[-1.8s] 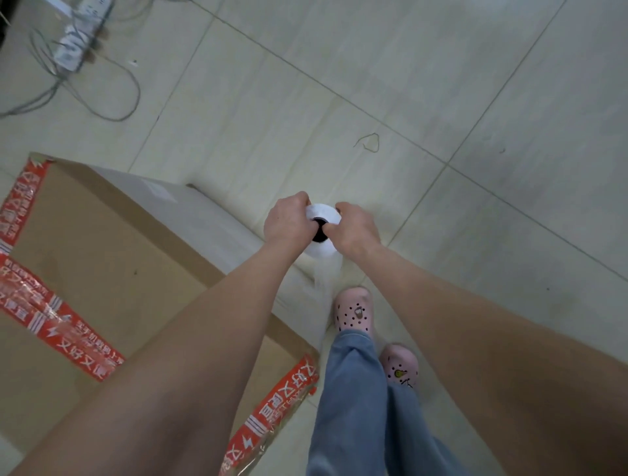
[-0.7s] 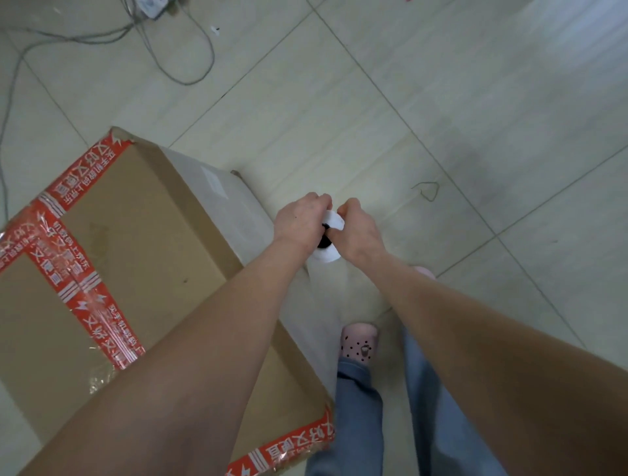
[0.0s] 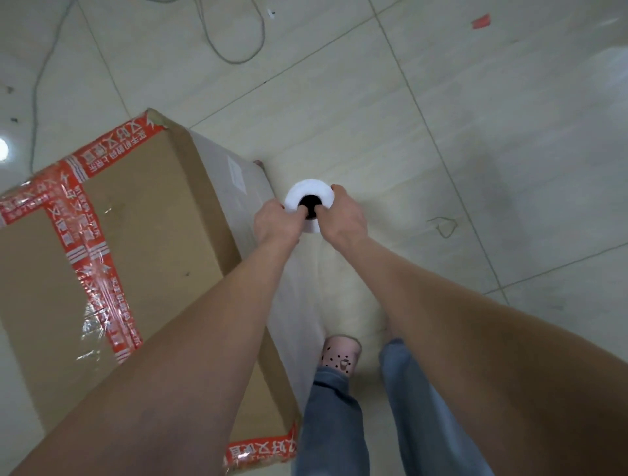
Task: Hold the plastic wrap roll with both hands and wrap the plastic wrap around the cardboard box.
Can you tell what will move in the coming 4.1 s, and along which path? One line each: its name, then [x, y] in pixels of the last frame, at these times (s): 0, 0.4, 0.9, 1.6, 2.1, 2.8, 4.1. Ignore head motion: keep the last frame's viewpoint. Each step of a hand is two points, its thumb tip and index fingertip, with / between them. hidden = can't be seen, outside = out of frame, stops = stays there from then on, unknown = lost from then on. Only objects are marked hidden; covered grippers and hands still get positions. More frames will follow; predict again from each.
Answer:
white plastic wrap roll: [310, 207] [310, 201] [313, 196] [286, 151] [280, 141] [253, 113] [182, 93]
left hand: [306, 206]/[293, 215] [300, 199]/[286, 196] [300, 177]/[302, 170] [272, 141]/[270, 134] [263, 125]/[267, 123] [241, 112]/[230, 120] [174, 96]/[166, 99]
right hand: [323, 205]/[329, 195] [318, 199]/[327, 180] [320, 188]/[321, 181] [292, 142]/[296, 136] [287, 131]/[286, 129] [255, 103]/[267, 101] [181, 78]/[190, 62]

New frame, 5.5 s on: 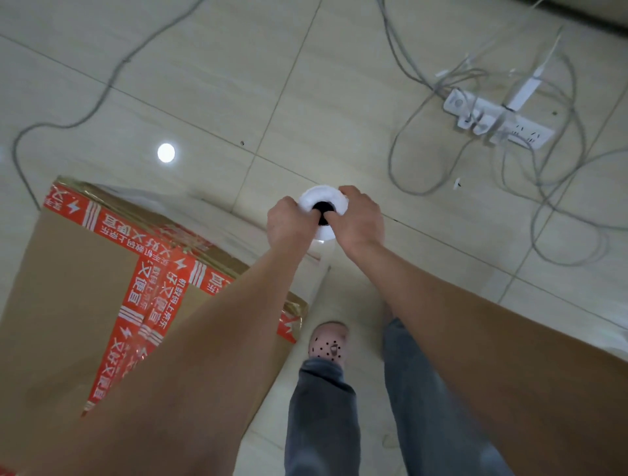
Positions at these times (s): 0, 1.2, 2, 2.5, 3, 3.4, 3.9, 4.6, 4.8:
white plastic wrap roll: [323, 213] [255, 182] [251, 173] [230, 157] [248, 146] [211, 135] [175, 116] [153, 106] [121, 119]
left hand: [312, 211]/[302, 215] [250, 180]/[236, 191] [234, 165]/[229, 160] [224, 157]/[219, 174] [223, 137]/[221, 130] [194, 137]/[187, 138] [166, 121]/[161, 134] [137, 111]/[132, 112] [113, 126]/[109, 141]
right hand: [331, 208]/[337, 190] [268, 172]/[270, 155] [253, 164]/[254, 152] [232, 145]/[237, 136] [242, 142]/[245, 140] [208, 123]/[207, 115] [173, 107]/[179, 100] [150, 95]/[150, 99] [109, 96]/[114, 94]

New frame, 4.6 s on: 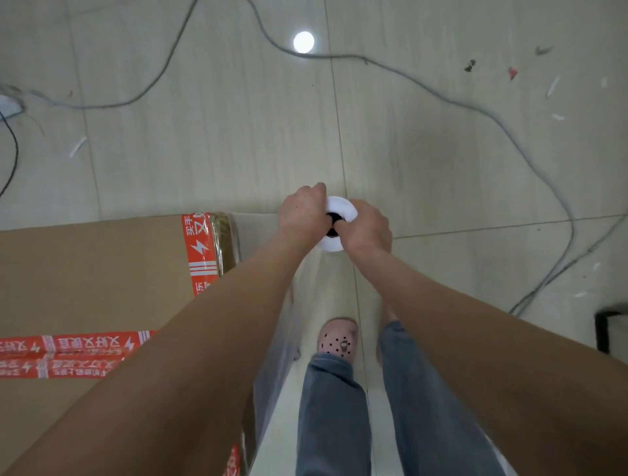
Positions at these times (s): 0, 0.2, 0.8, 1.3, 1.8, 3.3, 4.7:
white plastic wrap roll: [336, 224] [305, 199] [294, 185] [259, 167] [224, 136] [241, 26] [256, 18]
left hand: [322, 211]/[318, 204] [294, 192]/[279, 190] [279, 181]/[275, 155] [247, 159]/[241, 157] [215, 135]/[207, 148] [226, 26]/[225, 54] [256, 56]/[233, 46]
right hand: [344, 222]/[340, 212] [319, 189]/[325, 180] [288, 189]/[299, 187] [266, 159]/[267, 156] [215, 128]/[242, 119] outside outside

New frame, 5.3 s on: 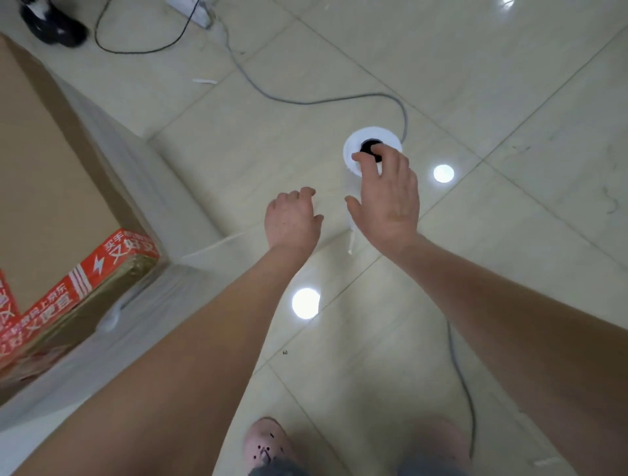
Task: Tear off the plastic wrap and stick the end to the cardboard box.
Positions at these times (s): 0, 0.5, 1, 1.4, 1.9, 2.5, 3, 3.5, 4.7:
white plastic wrap roll: [367, 177] [352, 211] [351, 239] [359, 252] stops
left hand: [316, 209]/[308, 186] [330, 178]/[324, 175] [341, 186]/[329, 163] [344, 185]/[339, 170] [337, 182]/[335, 179] [323, 187]/[327, 191] [298, 185]/[301, 192] [338, 203]/[333, 191] [325, 216]/[319, 205]
right hand: [350, 191]/[361, 148] [336, 166]/[365, 121] [350, 185]/[358, 122] [355, 187]/[353, 181] [348, 190]/[354, 194] [347, 195]/[352, 199] [344, 202]/[349, 208] [352, 205]/[351, 197] [348, 219]/[353, 210]

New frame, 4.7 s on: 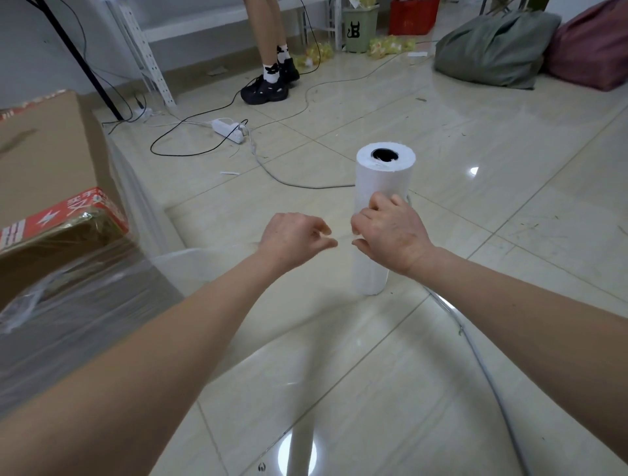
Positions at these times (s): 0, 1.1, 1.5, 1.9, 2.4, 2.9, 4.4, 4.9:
left hand: [334, 236]/[328, 229] [303, 234]/[303, 245] [340, 259]/[324, 251] [351, 253]/[343, 259] [334, 249]/[333, 265] [315, 257]/[327, 264] [349, 268]/[345, 271] [291, 266]/[289, 268]
right hand: [359, 245]/[365, 231] [358, 258]/[363, 258] [356, 268]/[353, 262] [358, 265]/[364, 270] [359, 269]/[360, 272] [357, 269]/[352, 272] [356, 287]/[362, 287] [375, 281]/[379, 283]

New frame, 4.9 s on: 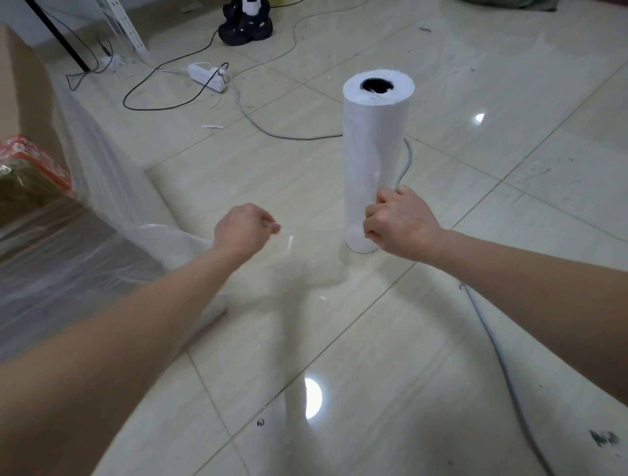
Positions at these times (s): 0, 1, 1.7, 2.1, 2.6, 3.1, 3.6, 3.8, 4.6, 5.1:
white plastic wrap roll: [372, 164] [372, 164] [372, 164] [372, 164] [372, 164] [372, 164] [372, 164] [372, 164] [372, 164] [386, 132]
left hand: [279, 224]/[278, 227] [349, 243]/[340, 242] [278, 233]/[276, 236] [310, 241]/[313, 251] [348, 262]/[341, 248] [303, 241]/[300, 247] [332, 255]/[326, 260] [320, 241]/[317, 245] [293, 206]/[291, 207] [318, 191]/[323, 180]
right hand: [372, 236]/[375, 238] [354, 250]/[360, 250] [368, 251]/[372, 249] [336, 264]/[326, 237] [339, 247]/[342, 250] [353, 248]/[355, 252] [337, 249]/[338, 247] [349, 256]/[350, 253] [361, 246]/[363, 244] [361, 202]/[386, 170]

